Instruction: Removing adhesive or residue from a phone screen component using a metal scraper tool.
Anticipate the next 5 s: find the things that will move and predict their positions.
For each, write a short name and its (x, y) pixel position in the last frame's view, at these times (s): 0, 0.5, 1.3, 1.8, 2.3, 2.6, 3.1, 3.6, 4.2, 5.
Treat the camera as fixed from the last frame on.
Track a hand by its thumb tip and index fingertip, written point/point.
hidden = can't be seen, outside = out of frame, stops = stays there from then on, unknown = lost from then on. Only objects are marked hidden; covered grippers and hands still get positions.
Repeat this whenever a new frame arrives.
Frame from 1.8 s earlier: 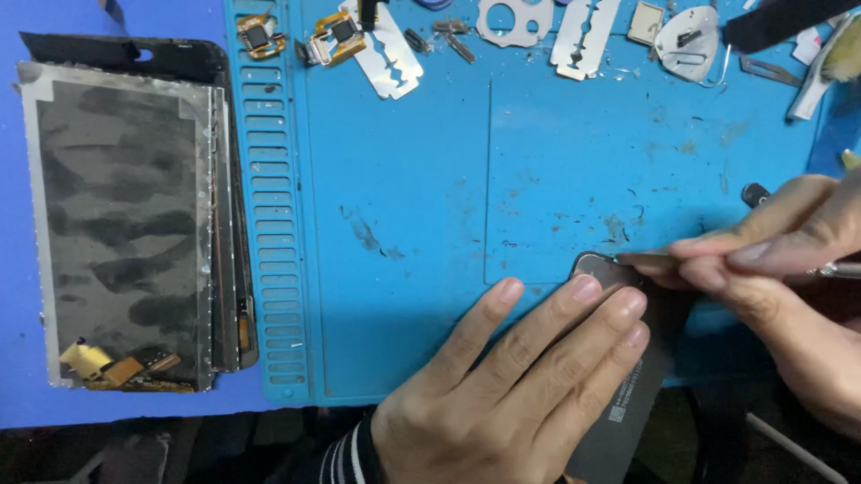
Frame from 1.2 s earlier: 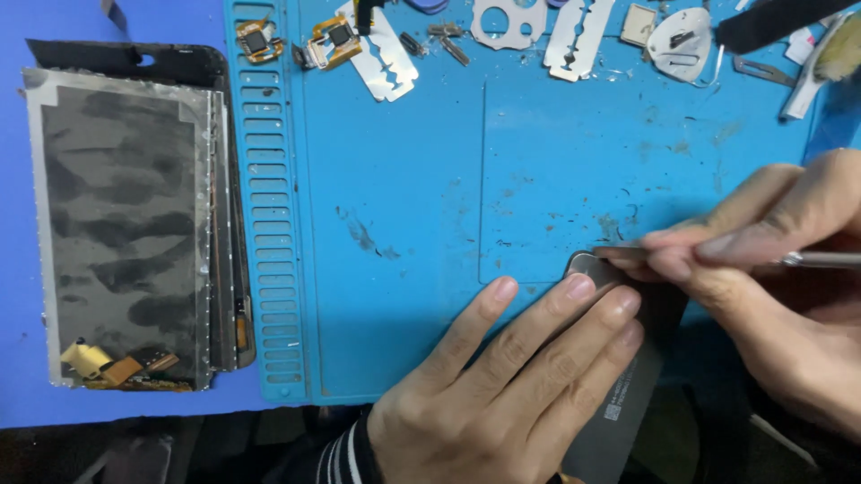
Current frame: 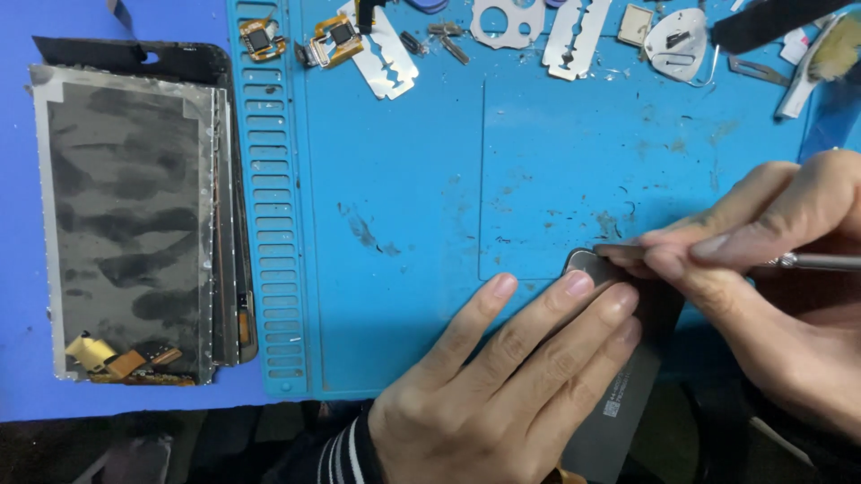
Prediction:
metal scraper knife: (783, 259) (773, 266) (804, 266) (808, 266) (809, 267) (808, 264) (799, 276) (793, 260) (811, 265) (791, 280)
right hand: (663, 261)/(714, 234) (650, 267)/(713, 249) (681, 256)/(702, 269) (690, 263)/(700, 263) (708, 269)/(744, 235) (699, 261)/(732, 233) (668, 263)/(671, 266) (682, 261)/(677, 270) (676, 285)/(642, 275) (676, 271)/(704, 252)

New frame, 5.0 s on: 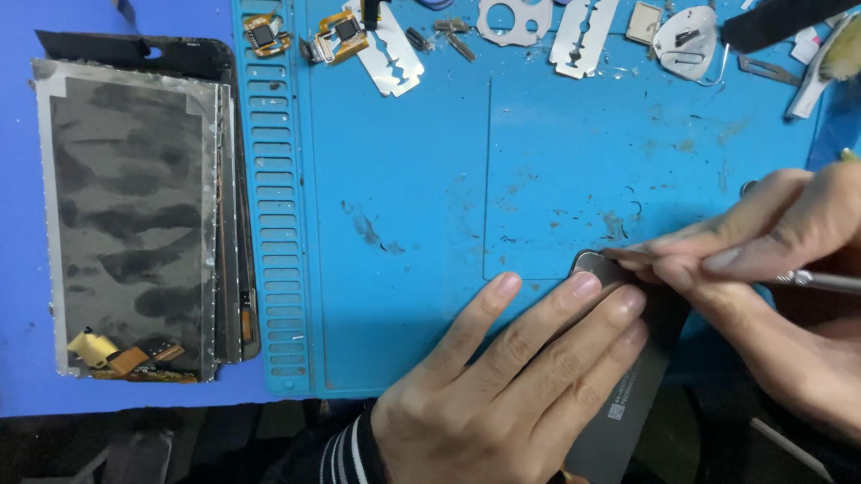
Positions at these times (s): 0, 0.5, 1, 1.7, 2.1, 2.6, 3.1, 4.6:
phone screen panel with orange flex cable: (616, 383) (619, 383) (617, 384) (606, 388) (612, 389) (544, 354) (582, 358) (580, 357)
metal scraper knife: (795, 278) (802, 280) (797, 271) (771, 250) (788, 261) outside outside outside
left hand: (604, 386)/(640, 324) (607, 381)/(640, 323) (605, 382)/(638, 326) (601, 383)/(632, 326) (606, 398)/(646, 349) (466, 410)/(509, 351) (549, 417)/(618, 312) (578, 422)/(619, 278)
right hand: (678, 270)/(707, 250) (675, 282)/(698, 260) (672, 270)/(715, 249) (662, 258)/(695, 245) (675, 259)/(711, 249) (727, 300)/(795, 313) (841, 287)/outside (802, 315)/(860, 314)

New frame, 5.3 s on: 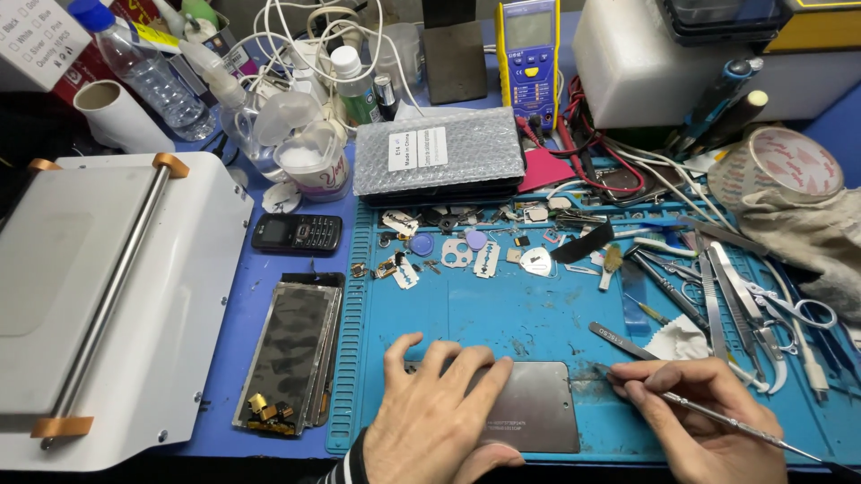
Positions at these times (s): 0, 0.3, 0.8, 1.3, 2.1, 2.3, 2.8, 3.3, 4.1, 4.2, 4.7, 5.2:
phone screen panel with orange flex cable: (492, 407) (486, 402) (493, 405) (493, 402) (481, 394) (489, 407) stops
metal scraper knife: (705, 414) (701, 409) (701, 414) (700, 403) (674, 384) (685, 420) (663, 423) (659, 435) (655, 431) stops
left hand: (533, 459)/(507, 365) (571, 450)/(542, 365) (551, 397)/(563, 375) (547, 400)/(560, 381) (550, 377)/(553, 365) (559, 396)/(573, 376) (556, 402)/(566, 384) stops
right hand: (640, 400)/(661, 391) (635, 397)/(659, 380) (635, 394)/(657, 382) (634, 383)/(651, 385) (621, 380)/(644, 357) (630, 408)/(643, 395) (610, 417)/(636, 399) (610, 422)/(639, 408) (604, 422)/(630, 412) (603, 422)/(631, 411) (597, 416)/(626, 406) (601, 421)/(630, 412)

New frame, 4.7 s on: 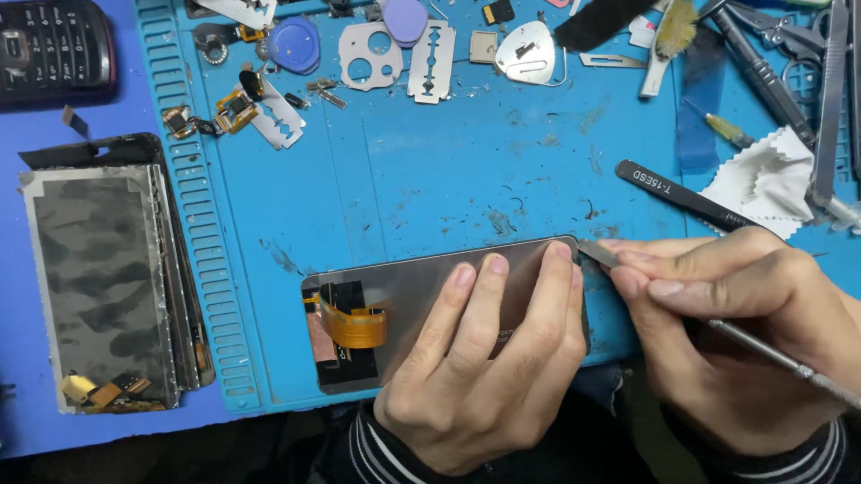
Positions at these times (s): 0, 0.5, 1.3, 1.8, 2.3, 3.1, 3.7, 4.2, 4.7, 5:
left hand: (561, 282)/(573, 261) (561, 281)/(568, 262) (552, 282)/(563, 263) (548, 283)/(564, 263) (548, 281)/(563, 264) (547, 284)/(559, 272) (550, 287)/(560, 267) (549, 288)/(555, 268) (545, 290)/(553, 274) (545, 291)/(551, 279)
right hand: (615, 289)/(684, 289) (620, 295)/(689, 299) (624, 284)/(686, 281) (624, 287)/(687, 281) (625, 285)/(685, 281) (623, 290)/(679, 269) (621, 288)/(685, 291) (618, 285)/(683, 282) (619, 291)/(677, 281) (621, 295)/(676, 277)

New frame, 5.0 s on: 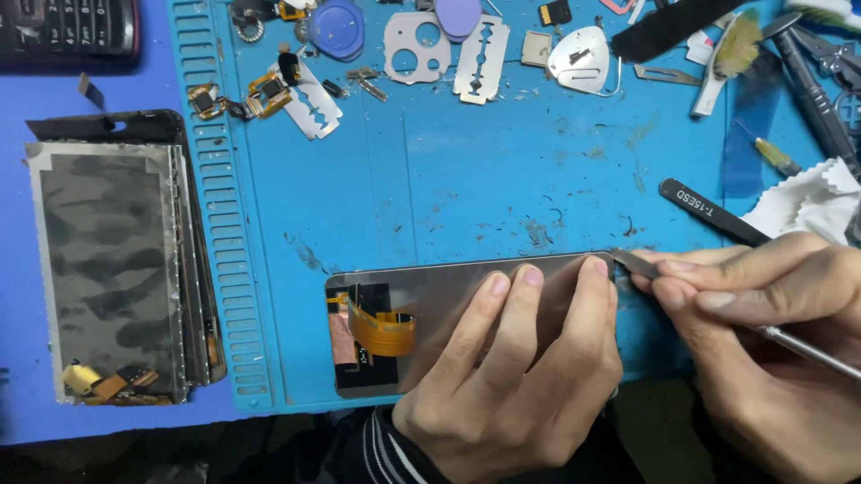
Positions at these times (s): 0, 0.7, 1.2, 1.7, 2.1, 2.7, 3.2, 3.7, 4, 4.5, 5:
metal scraper knife: (771, 332) (771, 340) (802, 315) (816, 300) (808, 296) (806, 295) (802, 295) (803, 304) (807, 293) (792, 282) (815, 254)
left hand: (588, 294)/(595, 283) (585, 294)/(599, 280) (585, 295)/(606, 273) (570, 298)/(608, 278) (568, 318)/(611, 280) (571, 300)/(610, 278) (571, 303)/(609, 280) (567, 303)/(606, 280) (578, 302)/(607, 281) stops
right hand: (655, 302)/(719, 287) (656, 305)/(727, 311) (697, 292)/(754, 270) (703, 270)/(731, 268) (702, 273)/(745, 265) (690, 266)/(716, 263) (681, 275)/(720, 260) (686, 272)/(704, 276) (691, 267)/(704, 270) (672, 262)/(735, 234) (721, 249)/(727, 254)

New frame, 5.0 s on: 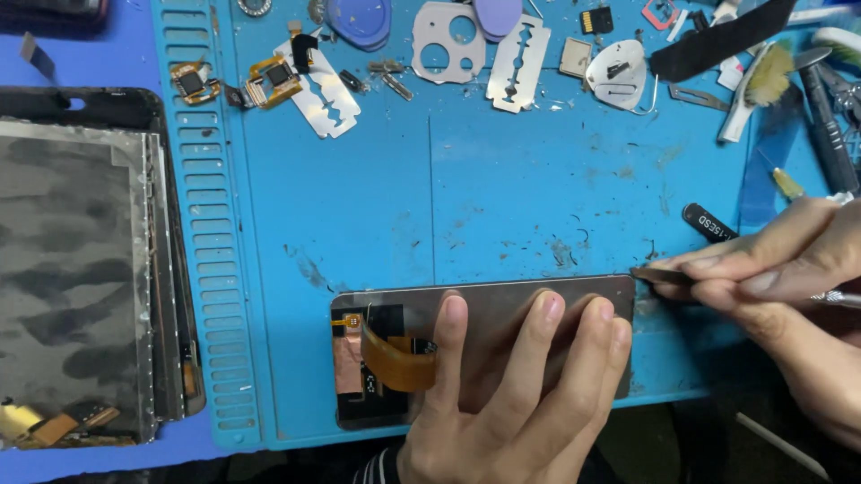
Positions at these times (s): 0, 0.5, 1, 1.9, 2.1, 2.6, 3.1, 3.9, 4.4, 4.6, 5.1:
metal scraper knife: (821, 297) (813, 284) (814, 279) (791, 275) (803, 273) (798, 284) (802, 283) (806, 284) (810, 328) (822, 344) (830, 350)
right hand: (727, 287)/(734, 292) (720, 284)/(733, 294) (708, 275)/(702, 271) (674, 267)/(681, 277) (689, 271)/(682, 289) (669, 274)/(697, 271) (674, 277)/(702, 263) (678, 277)/(716, 264) (680, 302)/(721, 297) (701, 314)/(737, 302) (707, 318)/(734, 292)

